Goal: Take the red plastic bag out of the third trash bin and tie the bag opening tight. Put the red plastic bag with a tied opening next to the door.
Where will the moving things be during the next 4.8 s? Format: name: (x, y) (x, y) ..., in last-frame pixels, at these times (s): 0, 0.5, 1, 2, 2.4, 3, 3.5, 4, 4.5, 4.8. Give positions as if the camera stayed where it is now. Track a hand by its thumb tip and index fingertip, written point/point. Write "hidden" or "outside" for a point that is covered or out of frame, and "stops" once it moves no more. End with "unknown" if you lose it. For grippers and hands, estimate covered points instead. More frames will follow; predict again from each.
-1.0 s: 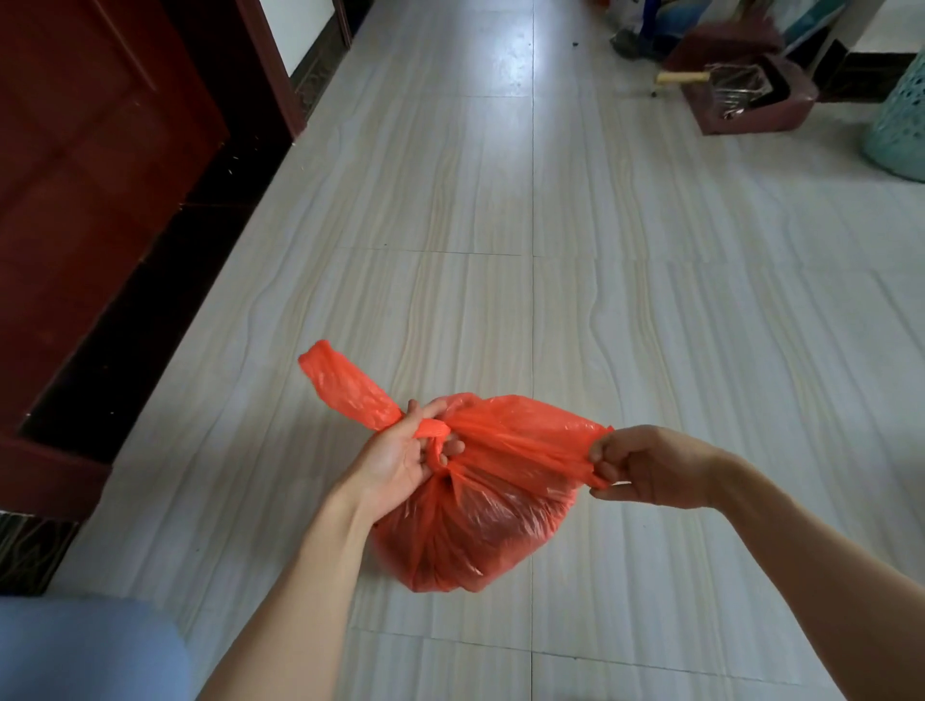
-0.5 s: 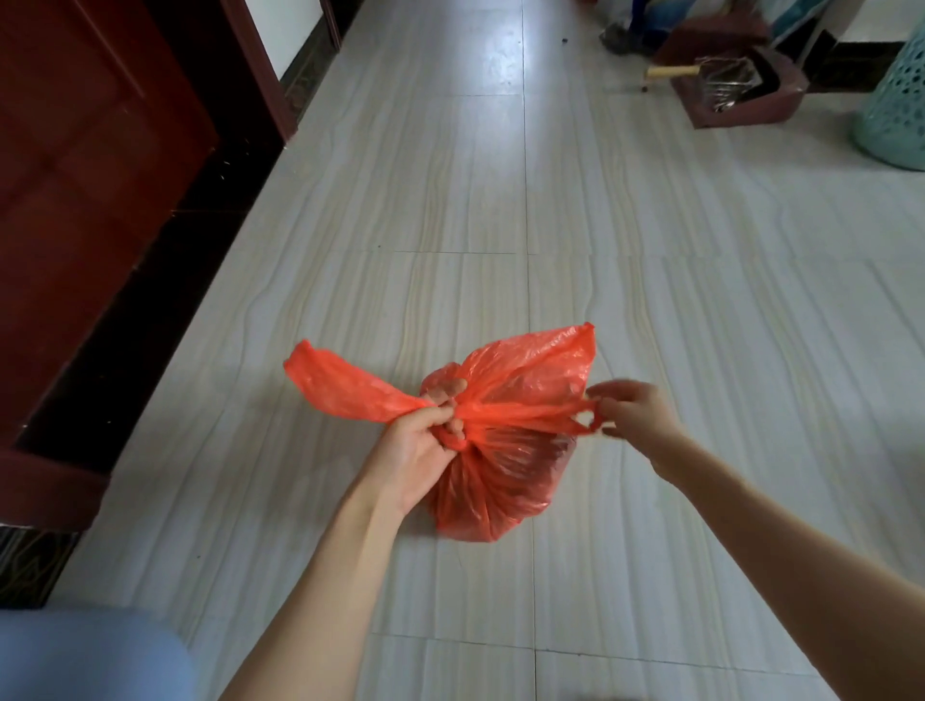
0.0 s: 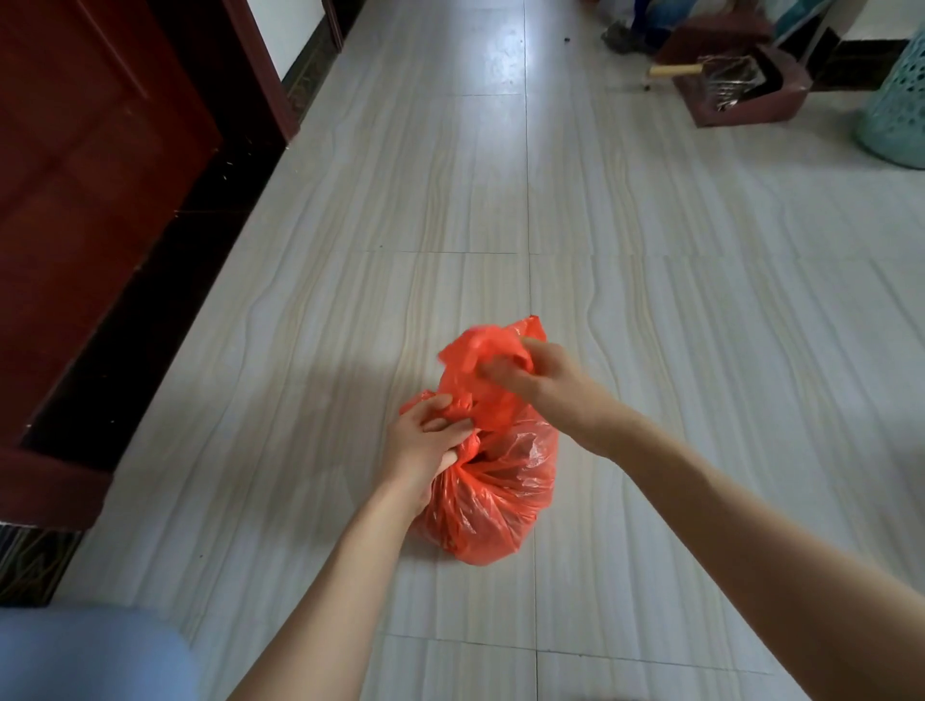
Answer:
red plastic trash bag: (488, 463) (453, 493) (443, 491) (477, 518) (496, 511) (501, 461) hidden hidden hidden hidden
left hand: (474, 425)/(461, 399) (439, 463)/(464, 411) (438, 449)/(426, 433) (476, 474)/(460, 438) (455, 481)/(454, 473) (439, 467)/(443, 420) unknown
right hand: (479, 357)/(472, 358) (516, 381)/(504, 388) (496, 422)/(476, 387) (588, 405)/(579, 387) (622, 412)/(631, 401) (588, 392)/(553, 390) unknown

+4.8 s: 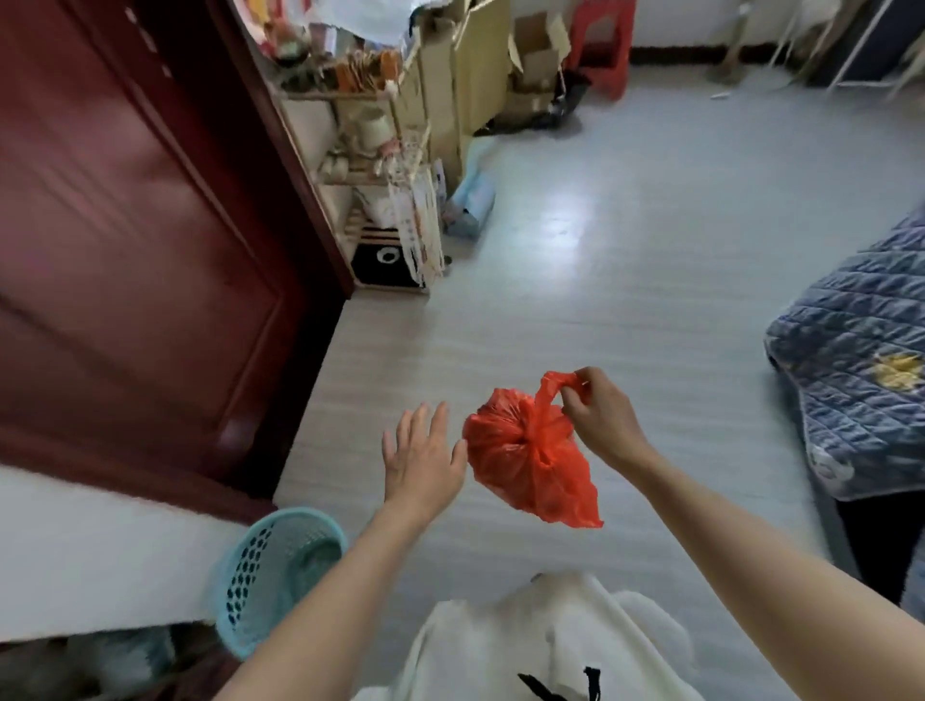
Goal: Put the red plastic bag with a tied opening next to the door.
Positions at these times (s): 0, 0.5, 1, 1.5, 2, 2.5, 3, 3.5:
red plastic trash bag: (532, 457) (673, 244) (801, 143) (921, 70) outside outside outside outside
left hand: (461, 435)/(440, 395) (633, 192)/(620, 171) (771, 99)/(764, 85) (919, 22)/(916, 12) outside outside outside outside
right hand: (568, 385)/(568, 379) (705, 186)/(700, 190) (844, 102)/(839, 108) outside outside outside outside outside

